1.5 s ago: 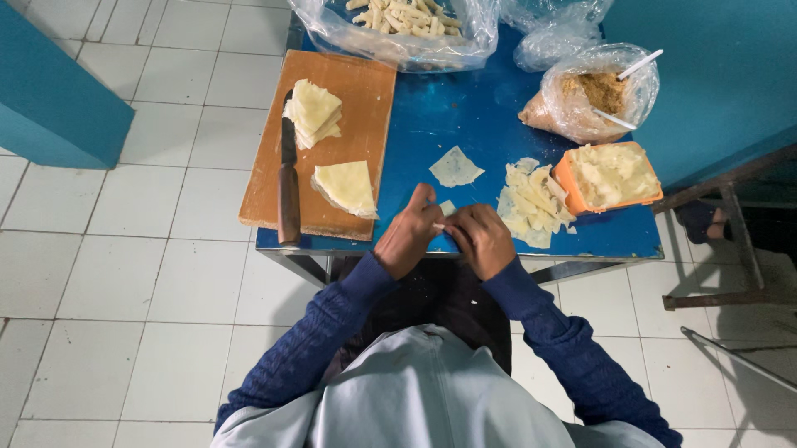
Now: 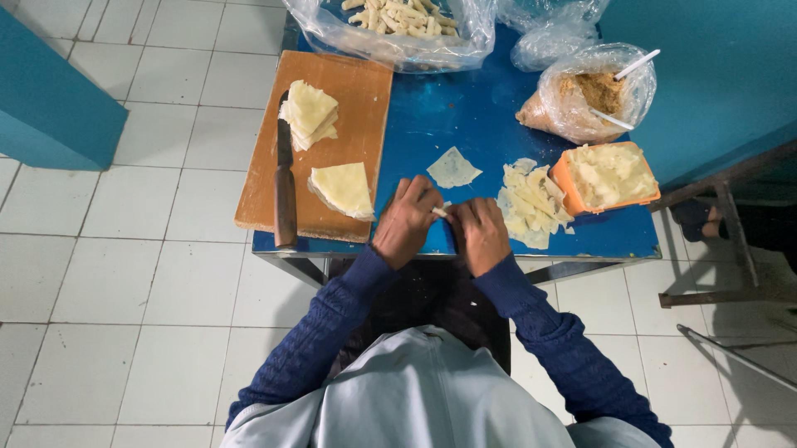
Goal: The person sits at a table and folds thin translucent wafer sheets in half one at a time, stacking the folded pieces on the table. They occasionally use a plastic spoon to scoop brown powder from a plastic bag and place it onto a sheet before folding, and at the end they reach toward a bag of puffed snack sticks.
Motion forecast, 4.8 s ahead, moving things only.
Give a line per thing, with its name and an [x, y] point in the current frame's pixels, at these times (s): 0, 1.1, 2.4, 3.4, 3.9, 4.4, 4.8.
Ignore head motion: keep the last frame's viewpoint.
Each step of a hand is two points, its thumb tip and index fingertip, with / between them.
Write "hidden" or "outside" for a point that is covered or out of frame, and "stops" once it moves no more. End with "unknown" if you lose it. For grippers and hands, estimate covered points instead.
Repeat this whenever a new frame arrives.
small rolled wafer sheet: [441, 212] [451, 193] hidden hidden hidden hidden hidden
thin translucent wafer sheet: [453, 169] [453, 169] [453, 169] [452, 204] [442, 217] stops
white plastic spoon: [610, 118] [610, 118] [599, 118] [616, 110] [593, 121] [468, 219] [474, 228]
left hand: [435, 214]/[437, 205] [426, 173]/[424, 167] [420, 165]/[421, 157] [442, 191]/[437, 178] [422, 212]/[416, 191] stops
right hand: [451, 214]/[452, 209] [466, 202]/[458, 186] [613, 123]/[619, 119] [651, 120]/[648, 118] [631, 141]/[626, 137] [499, 222]/[501, 220] [503, 231]/[503, 229]

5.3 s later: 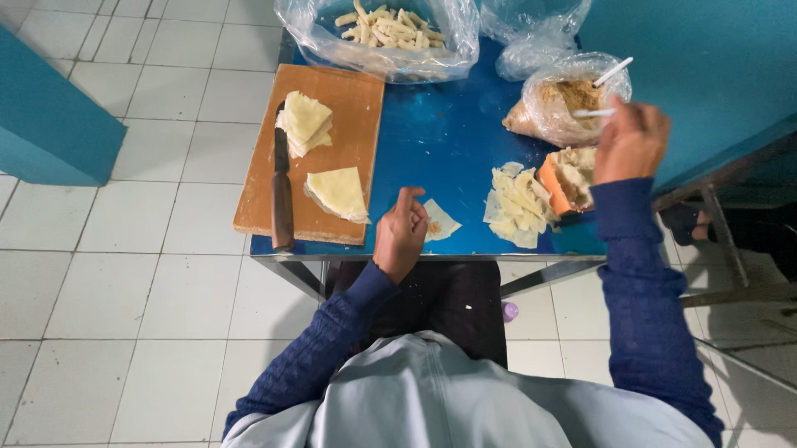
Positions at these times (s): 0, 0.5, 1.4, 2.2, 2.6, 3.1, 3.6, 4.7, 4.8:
thin translucent wafer sheet: [438, 221] [436, 223] [433, 221] [432, 216] [432, 213] [432, 210] [427, 197] hidden hidden
left hand: [423, 218]/[421, 193] [435, 245]/[432, 209] [436, 248]/[433, 220] [433, 231]/[426, 225] [426, 218]/[424, 217] [423, 217]/[424, 213] [402, 229]/[411, 212] [492, 215]/[485, 198] [490, 213]/[484, 195]
right hand: [620, 121]/[611, 103] [462, 224]/[463, 217] [448, 230]/[446, 223] [438, 229]/[442, 223] [435, 222]/[438, 218] [446, 226]/[437, 211] [453, 201]/[430, 169] [534, 225]/[536, 221] [557, 215]/[554, 212]

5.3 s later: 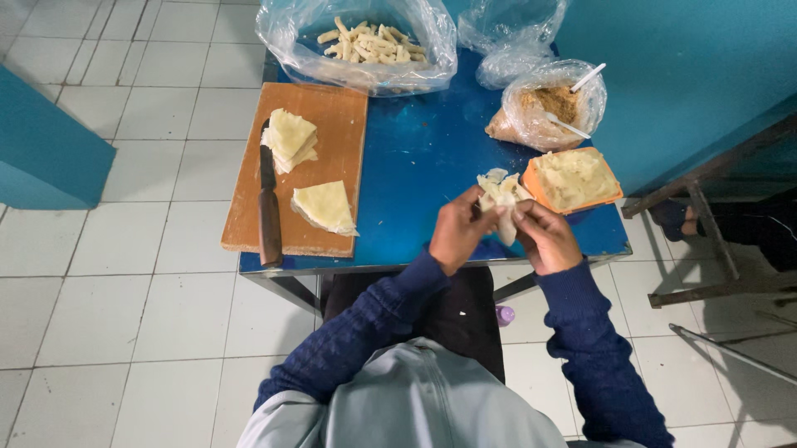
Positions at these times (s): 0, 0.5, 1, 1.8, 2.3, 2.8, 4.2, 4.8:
ragged translucent wafer sheet: [503, 217] [438, 206] [421, 229] [428, 225] stops
left hand: [502, 210]/[496, 205] [412, 181]/[403, 188] [490, 211]/[504, 193] [445, 258]/[439, 222] [439, 273]/[431, 233] [441, 273]/[433, 234] [441, 268]/[432, 232] [435, 266]/[436, 240]
right hand: [520, 213]/[515, 216] [455, 220]/[452, 210] [529, 198]/[520, 192] [556, 219]/[562, 211] [461, 234]/[426, 216] [465, 229]/[428, 212] [482, 225]/[445, 206] [484, 236]/[453, 216]

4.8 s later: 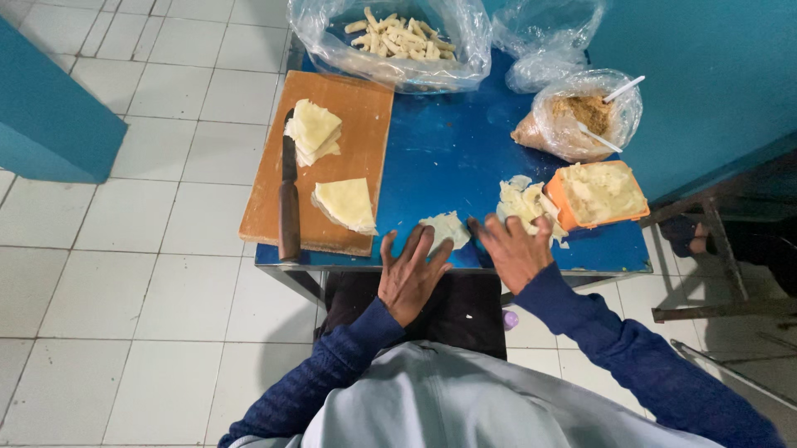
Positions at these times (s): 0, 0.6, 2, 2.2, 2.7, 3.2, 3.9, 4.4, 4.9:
white plastic spoon: [599, 138] [599, 138] [599, 138] [592, 132] [598, 134] [589, 131] [545, 181] [465, 248] [491, 220]
left hand: [446, 268]/[449, 242] [445, 266]/[450, 243] [418, 222]/[415, 222] [420, 222]/[417, 222] [420, 226]/[421, 216] [422, 234]/[417, 208] [420, 230]/[413, 200] [421, 231]/[411, 192] [423, 234]/[421, 193]
right hand: [498, 241]/[468, 218] [537, 204]/[521, 194] [610, 136]/[613, 134] [601, 143]/[603, 142] [611, 138]/[614, 140] [596, 133]/[601, 133] [577, 199]/[578, 199] [486, 265]/[488, 263] [520, 246]/[522, 247]

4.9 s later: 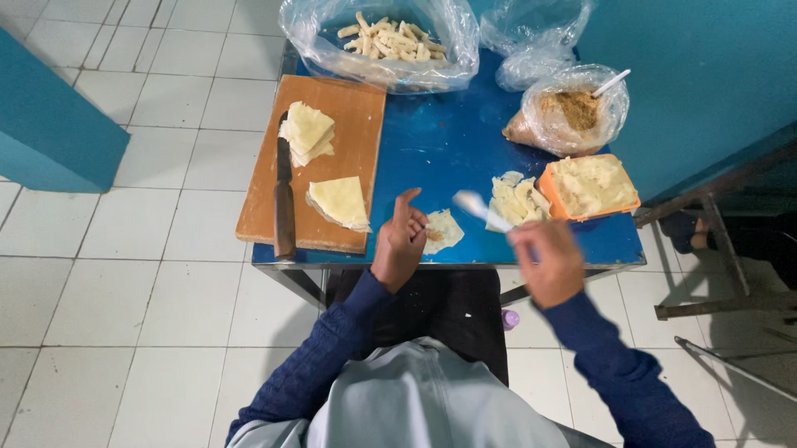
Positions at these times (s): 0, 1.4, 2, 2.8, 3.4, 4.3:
white plastic spoon: [486, 213] [568, 116] stops
left hand: [421, 231]/[417, 190] [430, 254]/[438, 221] [432, 258]/[436, 225] [433, 224]/[434, 222] [434, 236]/[433, 228] [438, 231]/[437, 221]
right hand: [518, 240]/[520, 240] [462, 235]/[470, 234] [455, 248]/[452, 238] [451, 237]/[446, 228] [442, 240]/[446, 231] [444, 230]/[445, 221]

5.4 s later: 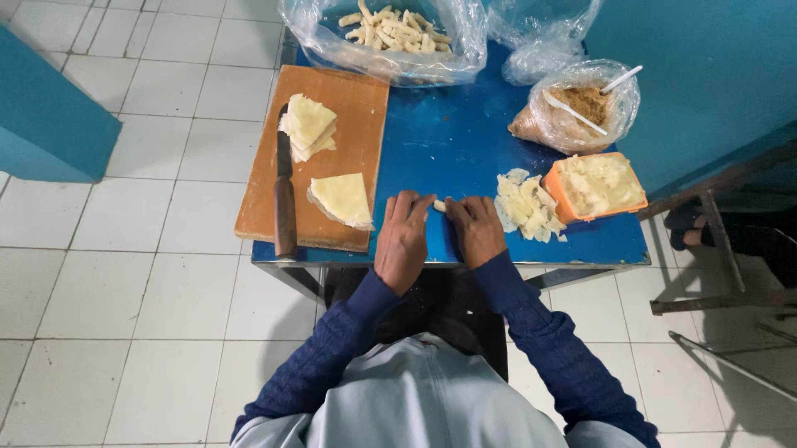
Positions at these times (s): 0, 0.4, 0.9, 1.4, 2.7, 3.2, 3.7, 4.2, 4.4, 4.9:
wedge-shaped stack of wafer sheets: [341, 199] [341, 199] [341, 199] [344, 180] [397, 221] [414, 216] [410, 226] [385, 216] [389, 214] [407, 214]
thin translucent wafer sheet: hidden hidden hidden hidden hidden hidden [459, 203] [444, 185] stops
left hand: [421, 220]/[430, 196] [357, 209]/[346, 178] [316, 228]/[305, 186] [338, 213]/[329, 194] [393, 223]/[390, 204] [421, 224]/[413, 211] [407, 227]/[403, 207] [386, 221]/[379, 202] [389, 221]/[381, 200] [409, 220]/[406, 200]
right hand: [454, 215]/[448, 197] [450, 212]/[446, 198] [394, 96]/[394, 90] [354, 194]/[362, 179] [452, 183]/[449, 177] [427, 233]/[431, 222] [479, 196]/[475, 191] [446, 202]/[443, 196] [443, 209]/[440, 200] [422, 228]/[428, 213]

